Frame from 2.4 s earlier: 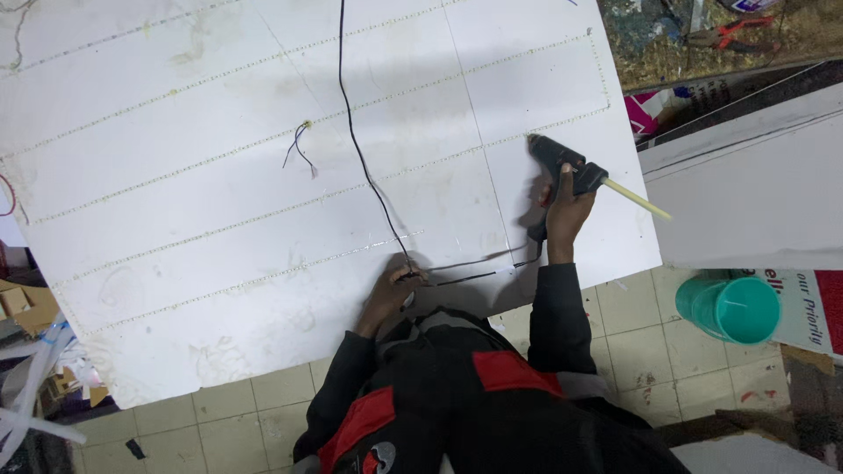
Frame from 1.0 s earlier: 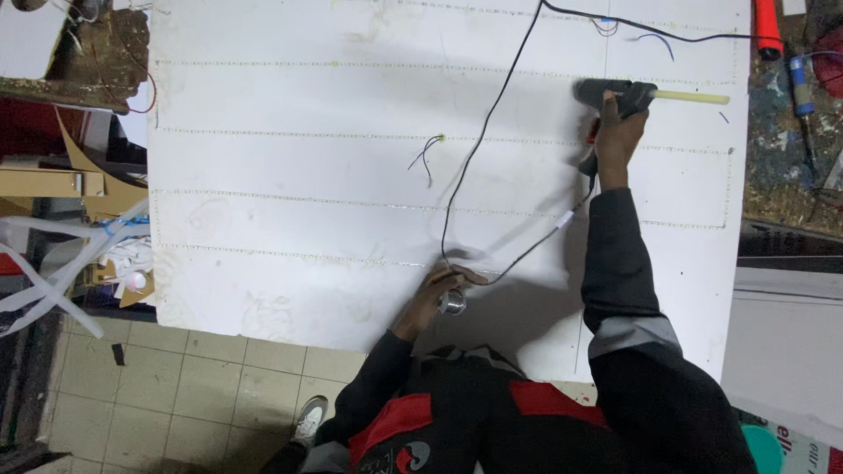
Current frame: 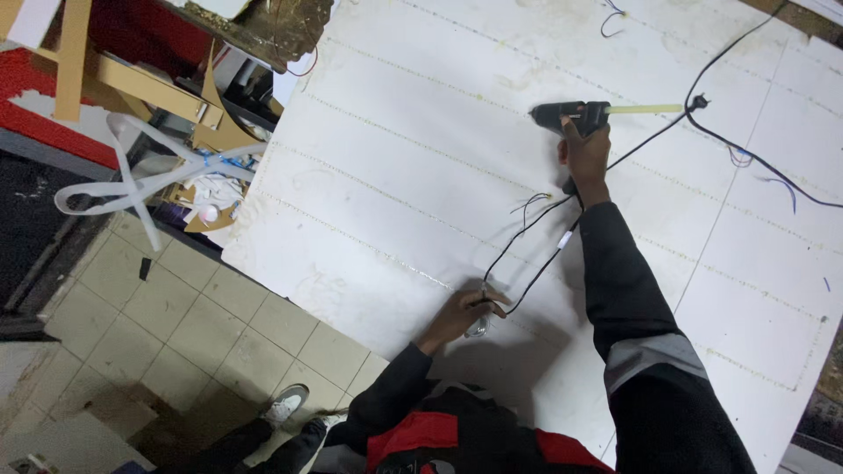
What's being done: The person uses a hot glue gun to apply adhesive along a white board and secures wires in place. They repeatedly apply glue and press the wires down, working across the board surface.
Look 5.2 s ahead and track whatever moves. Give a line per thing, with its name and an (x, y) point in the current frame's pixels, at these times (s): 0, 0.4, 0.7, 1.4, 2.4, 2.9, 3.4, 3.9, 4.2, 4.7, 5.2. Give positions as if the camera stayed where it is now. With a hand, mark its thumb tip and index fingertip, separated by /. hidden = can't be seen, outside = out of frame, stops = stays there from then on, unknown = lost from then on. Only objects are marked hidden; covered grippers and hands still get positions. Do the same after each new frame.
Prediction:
black hot glue gun with orange trigger: (572, 117) (535, 136) (493, 133) (446, 128) (439, 59) (624, 136) (677, 124) outside (480, 3) (542, 18) (680, 197)
small shiny metal spool: (476, 327) (479, 329) (476, 330) (463, 321) (465, 277) (461, 255) (458, 234) (455, 214) (454, 214) (462, 180) (469, 146)
left hand: (497, 313)/(507, 306) (503, 312)/(515, 315) (498, 305)/(505, 297) (479, 301)/(487, 296) (481, 250)/(491, 252) (530, 259)/(535, 256) (515, 212)/(525, 203) (460, 179)/(468, 188) (464, 184)/(462, 195) (476, 204)/(487, 197) (496, 118)/(503, 97)
right hand: (559, 107)/(581, 111) (528, 136)/(541, 133) (484, 133)/(496, 130) (428, 129)/(447, 132) (409, 49)/(434, 61) (649, 128)/(612, 133) (676, 141)/(654, 126) outside outside/(442, 2) outside/(515, 2) (678, 191)/(663, 193)

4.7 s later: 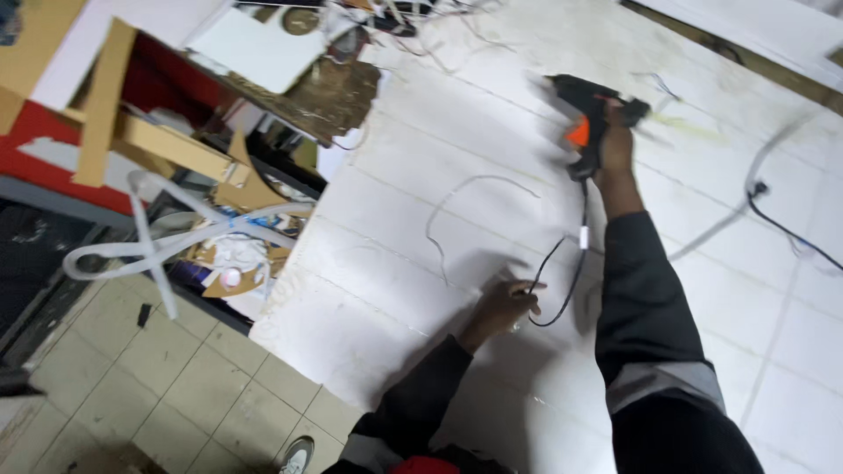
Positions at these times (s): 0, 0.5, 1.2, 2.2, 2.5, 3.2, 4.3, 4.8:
black hot glue gun with orange trigger: (594, 108) (765, 306) (779, 424) stops
small shiny metal spool: (515, 272) (523, 237) (550, 179) (547, 140) (547, 140) hidden hidden hidden
short thin LED strip piece: (450, 195) (450, 195) (450, 195) (510, 300) (531, 395) (523, 456) outside outside
left hand: (540, 307)/(547, 295) (560, 217)/(566, 195) (584, 151)/(569, 173) (537, 322)/(542, 314) (545, 386)/(556, 381) (439, 428)/(452, 426) (624, 471)/(622, 464) outside
right hand: (609, 91)/(586, 108) (754, 302)/(736, 301) (572, 302)/(547, 282) (569, 418)/(579, 397) (562, 463)/(546, 452) outside outside outside

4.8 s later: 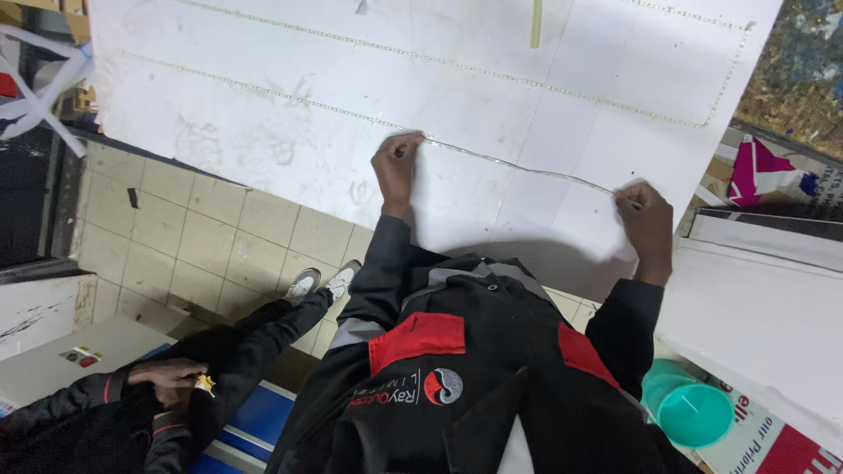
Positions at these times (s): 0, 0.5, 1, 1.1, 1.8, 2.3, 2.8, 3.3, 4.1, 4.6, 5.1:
short thin LED strip piece: (519, 167) (526, 175) (538, 182) (537, 182) (540, 182) (514, 191) (505, 175) (499, 165) (539, 203) (550, 217) (542, 219)
left hand: (423, 138)/(425, 135) (440, 142)/(433, 141) (440, 141)/(426, 139) (442, 142)/(430, 140) (451, 168)/(456, 165) (488, 209)/(478, 181) (441, 149)/(459, 132) (422, 145)/(425, 134) (453, 160)/(441, 118) (450, 176)/(452, 172) (431, 153)/(438, 148)
right hand: (617, 196)/(619, 199) (620, 203)/(634, 197) (448, 153)/(460, 135) (449, 150)/(456, 142) (489, 171)/(476, 174) (534, 148)/(523, 151) (499, 201)/(516, 199) (546, 177)/(546, 176) (456, 177)/(458, 166) (447, 187)/(456, 180) (439, 152)/(440, 152)

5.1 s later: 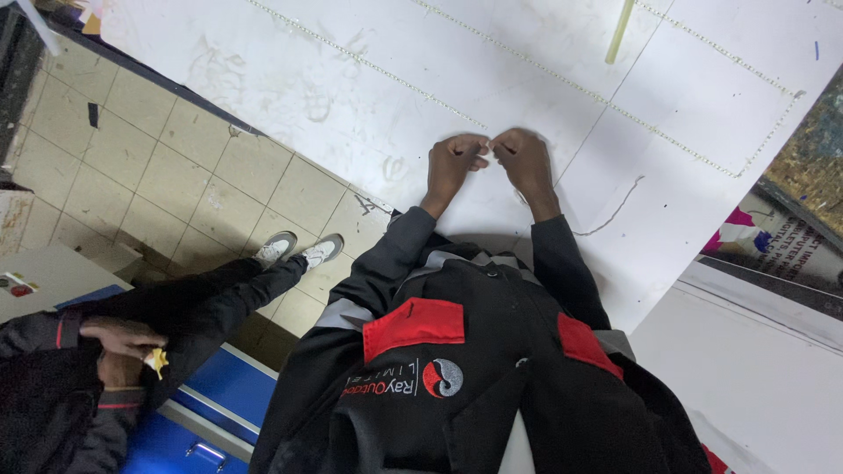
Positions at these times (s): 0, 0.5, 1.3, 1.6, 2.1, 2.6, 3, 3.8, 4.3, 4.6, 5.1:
black hot glue gun with orange trigger: (623, 20) (623, 20) (623, 20) (623, 20) (623, 20) (623, 20) (623, 20) outside (779, 57) (625, 106) (548, 145)
short thin LED strip piece: (577, 233) (583, 230) (578, 228) (579, 226) (579, 223) (581, 225) (590, 222) (516, 184) (539, 213) (541, 217) (529, 207)
left hand: (486, 144)/(493, 141) (484, 151)/(483, 152) (499, 167)/(489, 140) (494, 168)/(486, 134) (482, 144)/(478, 128) (487, 126)/(484, 128) (493, 126)/(485, 129) (489, 129)/(493, 133) (484, 133)/(490, 133) (488, 130)/(486, 127) (491, 128)/(489, 129)
right hand: (490, 144)/(489, 144) (491, 133)/(494, 138) (486, 132)/(489, 140) (486, 129)/(491, 135) (487, 132)/(493, 151) (483, 134)/(492, 156) (499, 134)/(515, 159) outside (713, 72)/(774, 23) (605, 140)/(612, 117) (541, 155)/(537, 177)

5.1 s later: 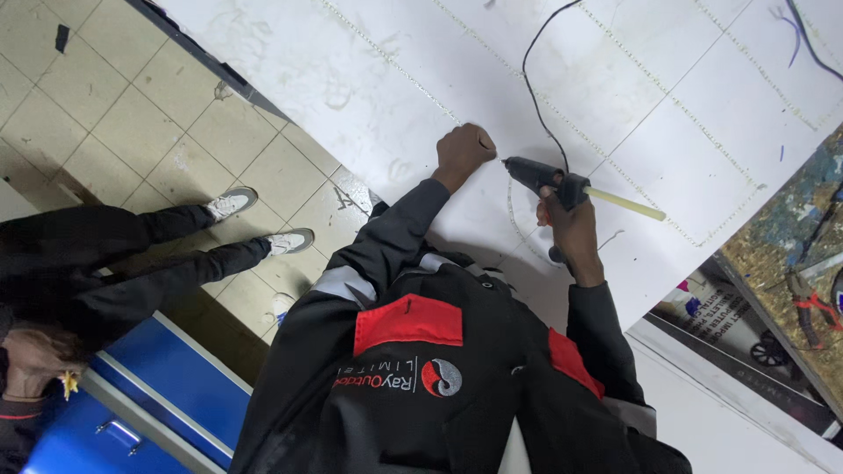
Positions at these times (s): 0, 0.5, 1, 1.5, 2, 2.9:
black hot glue gun with orange trigger: (549, 183) (546, 185) (542, 187) (544, 190) (569, 188) (691, 139)
right hand: (544, 191)/(537, 210) (545, 194)/(539, 209) (538, 194)/(534, 207) (538, 197)/(539, 196) (557, 198)/(556, 197) (576, 191)/(597, 181)

